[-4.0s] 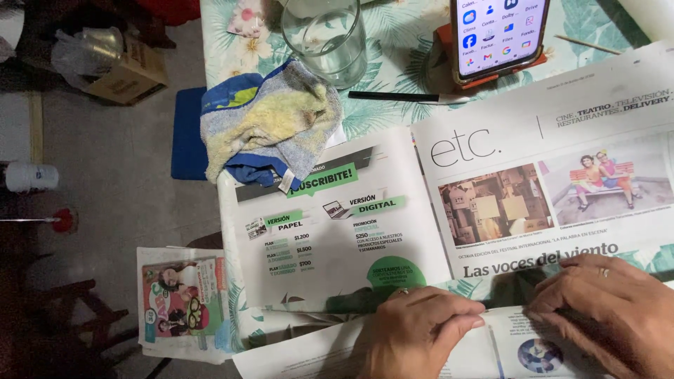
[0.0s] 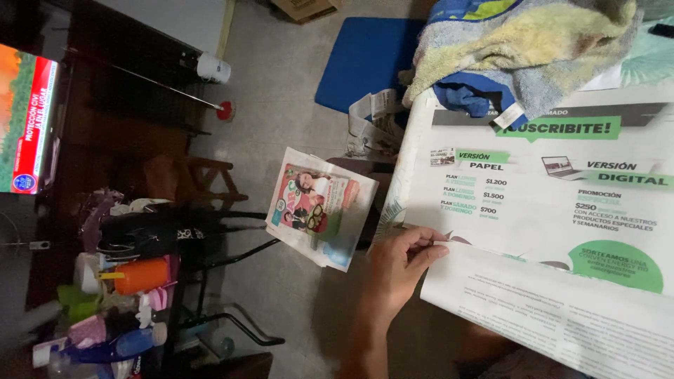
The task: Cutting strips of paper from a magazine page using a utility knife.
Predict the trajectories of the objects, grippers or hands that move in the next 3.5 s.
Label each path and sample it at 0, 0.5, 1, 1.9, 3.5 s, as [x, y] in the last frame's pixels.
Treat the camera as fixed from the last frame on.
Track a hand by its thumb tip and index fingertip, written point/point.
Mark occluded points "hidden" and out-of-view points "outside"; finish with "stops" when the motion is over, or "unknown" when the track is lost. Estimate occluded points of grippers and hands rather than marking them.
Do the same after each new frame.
newspaper strip with round photos: [558, 316] [566, 315] outside outside outside
left hand: [444, 250]/[443, 242] [440, 249]/[440, 243] [670, 351]/outside outside [666, 363]/outside

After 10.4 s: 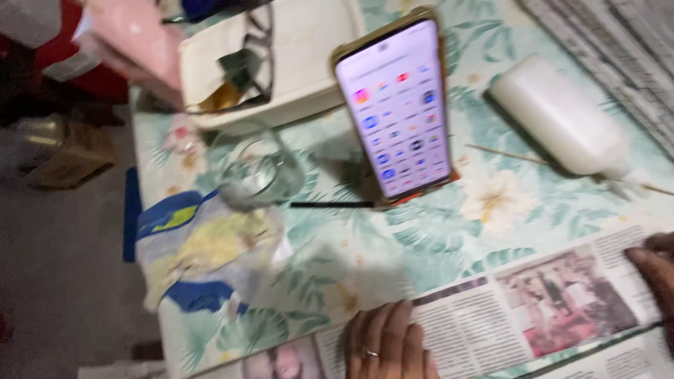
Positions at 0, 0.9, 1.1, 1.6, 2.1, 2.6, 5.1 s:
large newspaper sheet with etc. headline: [448, 328] [516, 312] [515, 310] [525, 312] [524, 312] [528, 315] [520, 301]
left hand: [429, 358]/[416, 330] [442, 302]/[417, 313] [432, 305]/[409, 314] [443, 314]/[437, 301] [471, 297]/[461, 296] [452, 292]/[480, 283] [444, 291]/[462, 277]
right hand: [632, 253]/[641, 245] [648, 271]/[656, 259] [662, 261]/[655, 240] [656, 265]/[648, 235] [659, 276]/[644, 239] [655, 273]/[648, 248] [636, 296]/[633, 243]

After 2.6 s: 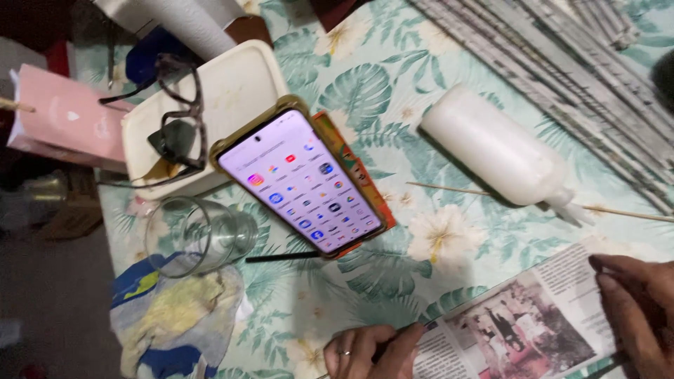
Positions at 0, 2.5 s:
large newspaper sheet with etc. headline: [490, 337] [481, 322]
left hand: [393, 333]/[419, 321] [399, 323]/[412, 309]
right hand: [607, 285]/[600, 257] [577, 320]/[561, 268]

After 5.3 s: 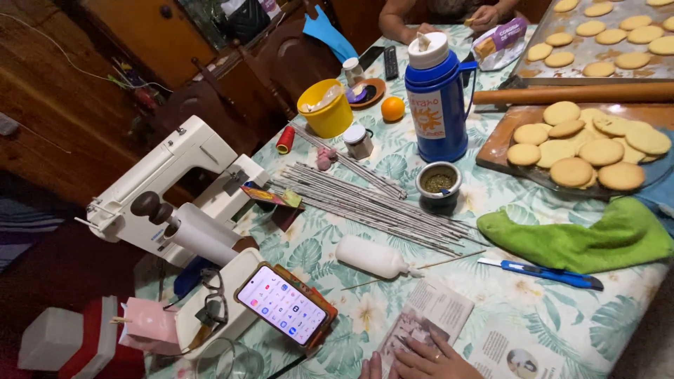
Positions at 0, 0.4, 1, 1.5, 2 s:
right hand: outside/[396, 364] [442, 378]/[415, 352] outside/[398, 369] outside/[391, 377] outside/[389, 356]

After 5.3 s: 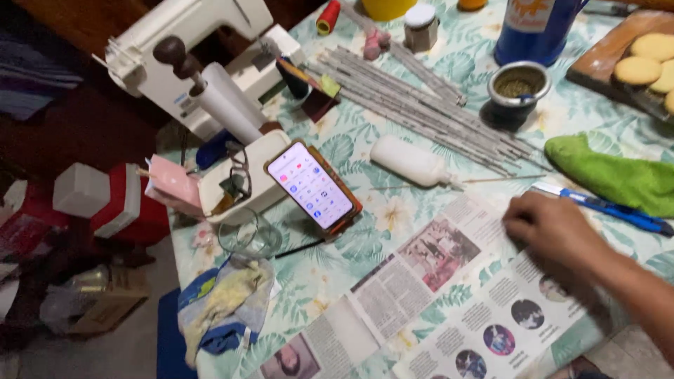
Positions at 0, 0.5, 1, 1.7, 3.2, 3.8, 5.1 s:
newspaper strip with round photos: [479, 342] [479, 342] [417, 350] [400, 357] [378, 349] [360, 369] [442, 341]
blue utility knife: [609, 208] [578, 199] [606, 239] [578, 248] [582, 284] [532, 325] [505, 341]
right hand: [508, 226]/[506, 223] [579, 211]/[588, 192] [624, 246]/[621, 230] [594, 254]/[589, 233] [610, 285]/[579, 273] [555, 336]/[525, 310] [538, 365]/[501, 329]

